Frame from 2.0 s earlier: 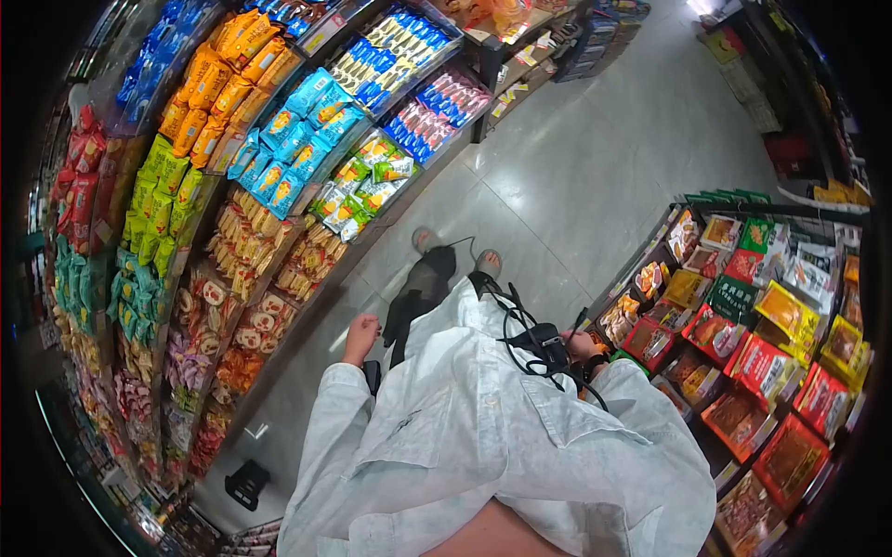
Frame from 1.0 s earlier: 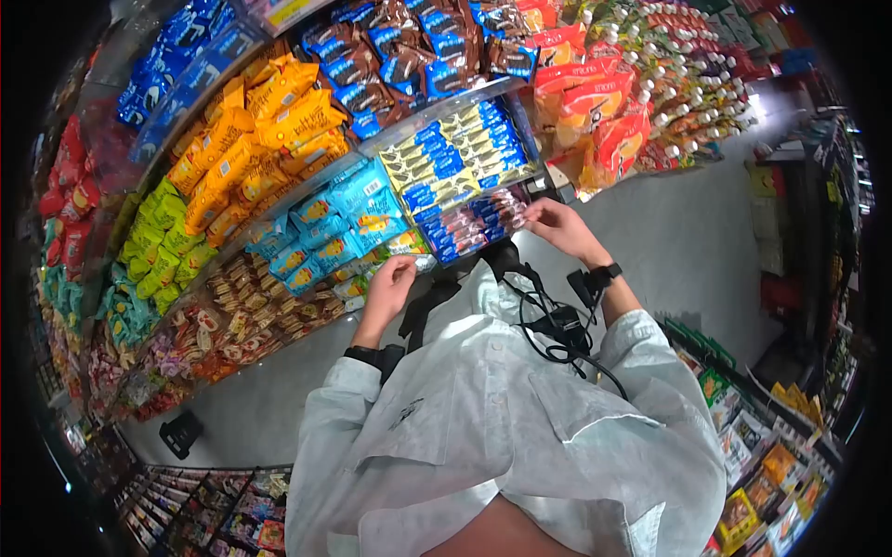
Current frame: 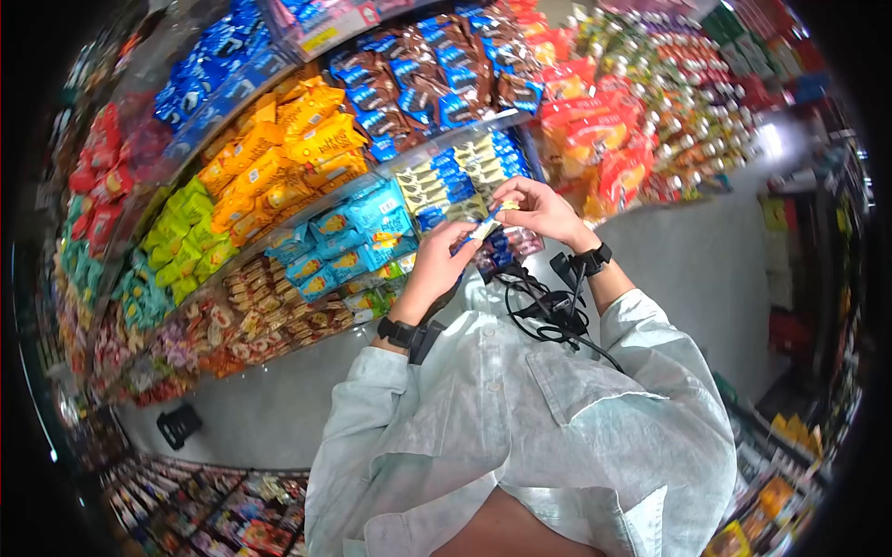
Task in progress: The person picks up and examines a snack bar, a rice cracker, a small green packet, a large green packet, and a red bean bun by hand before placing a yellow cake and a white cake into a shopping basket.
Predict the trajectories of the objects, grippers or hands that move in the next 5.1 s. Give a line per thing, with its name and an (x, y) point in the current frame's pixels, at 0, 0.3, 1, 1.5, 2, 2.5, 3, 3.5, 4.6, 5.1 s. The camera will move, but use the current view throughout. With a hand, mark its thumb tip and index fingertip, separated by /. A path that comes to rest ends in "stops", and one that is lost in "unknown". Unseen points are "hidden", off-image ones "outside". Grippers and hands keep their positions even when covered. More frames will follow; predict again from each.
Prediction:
blue and cream snack bar: (484, 227) (511, 294) (593, 356) (610, 370) (581, 339) (480, 249) (465, 218) (462, 210) (531, 262) (608, 301)
left hand: (478, 244)/(474, 229) (488, 305)/(492, 297) (583, 385)/(578, 378) (603, 393)/(594, 389) (572, 357)/(564, 355) (457, 264)/(452, 253) (453, 244)/(441, 223) (464, 247)/(455, 229) (512, 257)/(516, 251) (576, 309)/(574, 308)
right hand: (501, 216)/(497, 205) (533, 291)/(530, 280) (603, 354)/(606, 331) (617, 375)/(624, 365) (602, 337)/(600, 325) (517, 252)/(508, 240) (508, 213)/(499, 197) (510, 215)/(503, 204) (559, 266)/(552, 248) (640, 297)/(637, 281)

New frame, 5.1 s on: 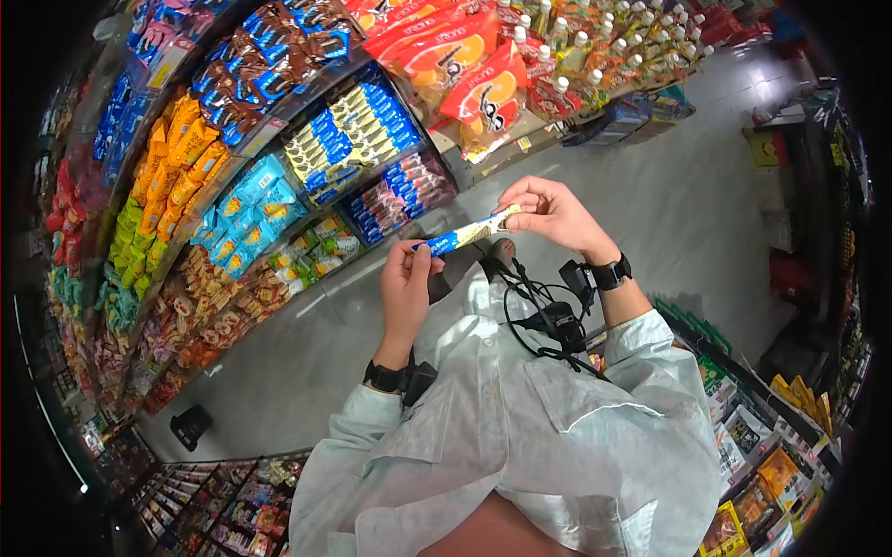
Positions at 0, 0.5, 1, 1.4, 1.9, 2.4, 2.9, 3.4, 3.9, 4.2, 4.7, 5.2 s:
blue and cream snack bar: (467, 234) (471, 231) (370, 156) (349, 163) (344, 162) hidden hidden hidden hidden hidden hidden hidden
blue and cream snack bar: hidden hidden hidden hidden hidden (335, 148) (320, 159) (372, 190) (418, 195) (465, 214) (449, 219) (328, 185)
left hand: (423, 247)/(428, 246) (438, 253)/(438, 245) (349, 188)/(343, 167) (326, 198)/(317, 174) (323, 180)/(317, 163) (324, 163)/(323, 154) (326, 174)/(315, 162) (355, 208)/(350, 197) (451, 229)/(444, 208) (497, 244)/(487, 224) (420, 228)/(421, 225) (311, 206)/(303, 184)
right hand: (510, 224)/(502, 205) (510, 214)/(500, 204) (415, 146)/(413, 121) (402, 149)/(400, 143) (368, 137)/(367, 133) (360, 133)/(355, 131) (336, 144)/(338, 142) (398, 177)/(397, 167) (477, 209)/(469, 193) (509, 245)/(499, 234) (494, 208)/(484, 203) (366, 173)/(362, 154)

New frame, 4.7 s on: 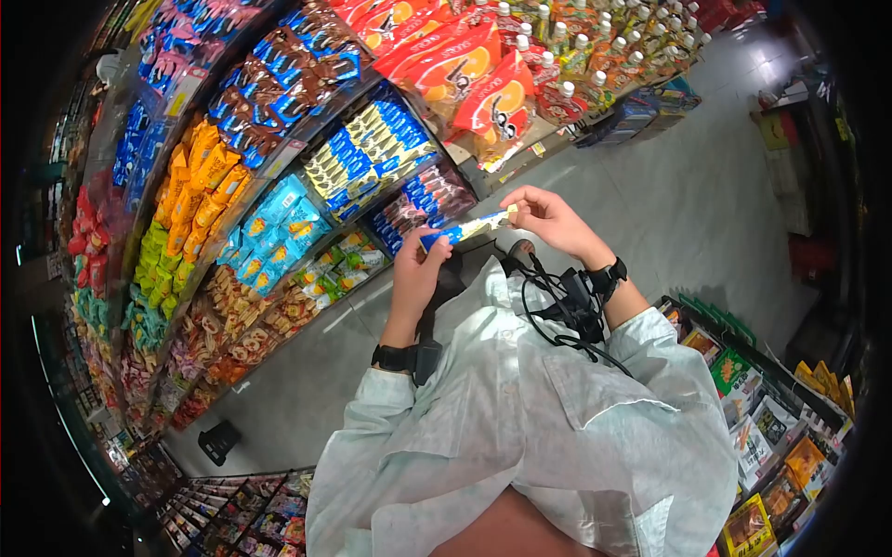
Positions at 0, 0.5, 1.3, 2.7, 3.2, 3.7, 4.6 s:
blue and cream snack bar: (470, 228) (350, 201) (351, 195) hidden hidden hidden hidden
blue and cream snack bar: hidden hidden hidden (413, 186) (456, 217) (515, 240) (422, 224)
left hand: (443, 238)/(443, 236) (335, 222)/(326, 202) (349, 233)/(350, 225) (364, 234)/(362, 215) (408, 229)/(407, 217) (514, 286)/(506, 275) (365, 231)/(366, 232)
right hand: (512, 215)/(502, 210) (386, 189)/(381, 171) (384, 172)/(384, 165) (398, 179)/(399, 173) (463, 209)/(461, 194) (534, 228)/(527, 209) (417, 230)/(410, 200)

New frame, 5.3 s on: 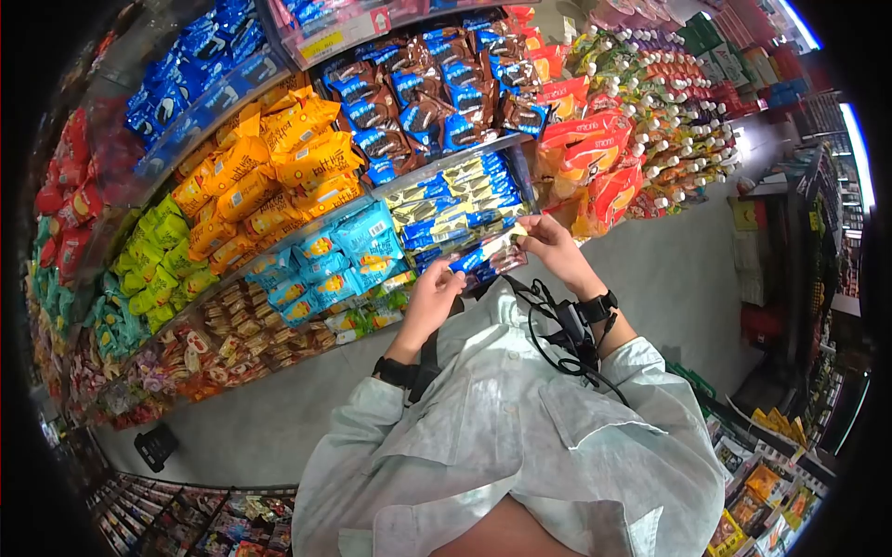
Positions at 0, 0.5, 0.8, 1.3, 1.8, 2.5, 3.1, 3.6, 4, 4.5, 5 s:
blue and cream snack bar: (488, 251) (477, 228) (468, 235) (468, 235) (468, 235) hidden hidden hidden hidden hidden hidden
blue and pink snack bar: hidden hidden hidden hidden hidden hidden hidden hidden hidden (485, 269) (453, 342)
left hand: (461, 275)/(458, 270) (461, 253)/(451, 235) (453, 297)/(452, 285) (457, 321)/(453, 310) (489, 390)/(482, 382) (466, 444)/(460, 435) (428, 479)/(425, 472) (414, 464)/(410, 456) (420, 435)/(414, 428) (424, 431)/(417, 423) (411, 415)/(399, 398)
right hand: (520, 240)/(518, 223) (526, 209)/(519, 197) (524, 244)/(519, 236) (545, 293)/(537, 281) (575, 319)/(568, 313) (529, 369)/(521, 362) (452, 411)/(448, 402) (480, 348)/(479, 342) (498, 262)/(495, 259) (492, 248)/(490, 237) (470, 346)/(463, 334)

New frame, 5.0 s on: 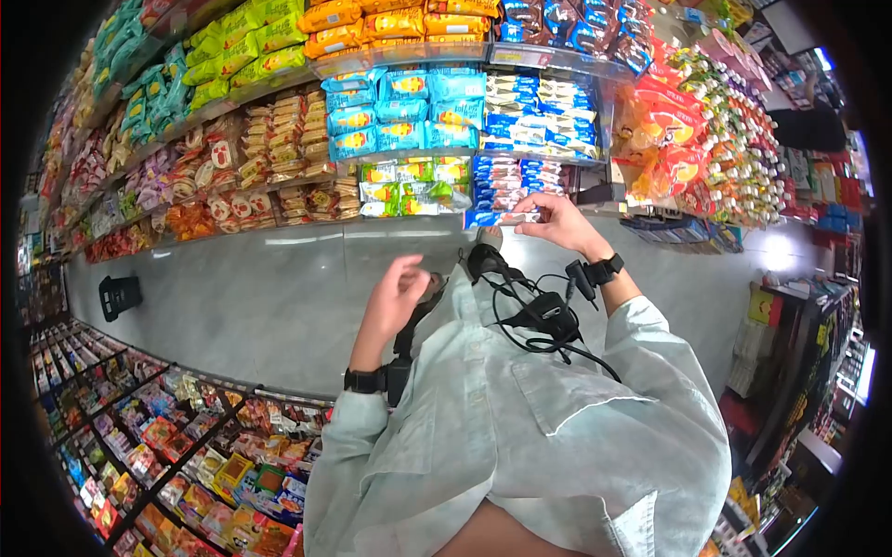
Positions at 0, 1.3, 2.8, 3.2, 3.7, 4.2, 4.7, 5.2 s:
blue and pink snack bar: (502, 219) (625, 329) hidden hidden hidden hidden hidden hidden
left hand: (426, 277)/(419, 256) (601, 330)/(596, 325) (490, 218)/(486, 220) (449, 338)/(447, 336) (425, 374)/(425, 371) (372, 399)/(375, 396) (338, 381)/(343, 379) (262, 318)/(266, 317)
right hand: (516, 230)/(515, 214) (645, 335)/(648, 319) (674, 293)/(675, 284) (649, 288)/(646, 279) (575, 322)/(571, 313) (434, 343)/(427, 331) (321, 241)/(318, 233) (289, 166)/(288, 155)

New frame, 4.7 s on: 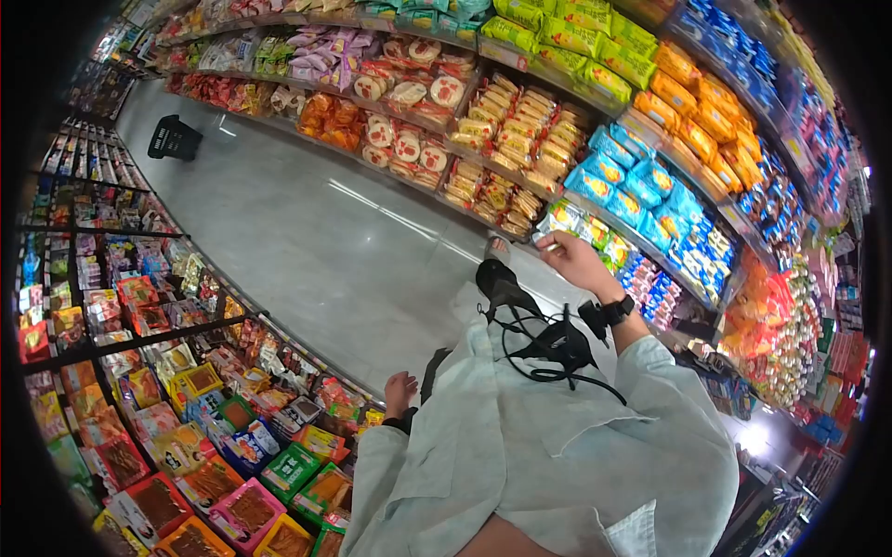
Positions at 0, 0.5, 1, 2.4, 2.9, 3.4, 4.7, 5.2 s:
yellow and red rice cracker packet: hidden (513, 151) (492, 132) (521, 142) (512, 143) (506, 140) (489, 227) (486, 226)
left hand: (404, 372)/(406, 371) (390, 275)/(391, 275) (465, 134)/(465, 120) (499, 148)/(495, 126) (477, 146)/(478, 140) (463, 147)/(468, 143) (463, 234)/(466, 228) (457, 236)/(462, 226)
right hand: (544, 255)/(541, 245) (527, 161)/(529, 150) (518, 145)/(517, 133) (539, 149)/(544, 142) (535, 157)/(535, 148) (528, 161)/(529, 149) (511, 228)/(506, 224) (507, 228)/(506, 221)

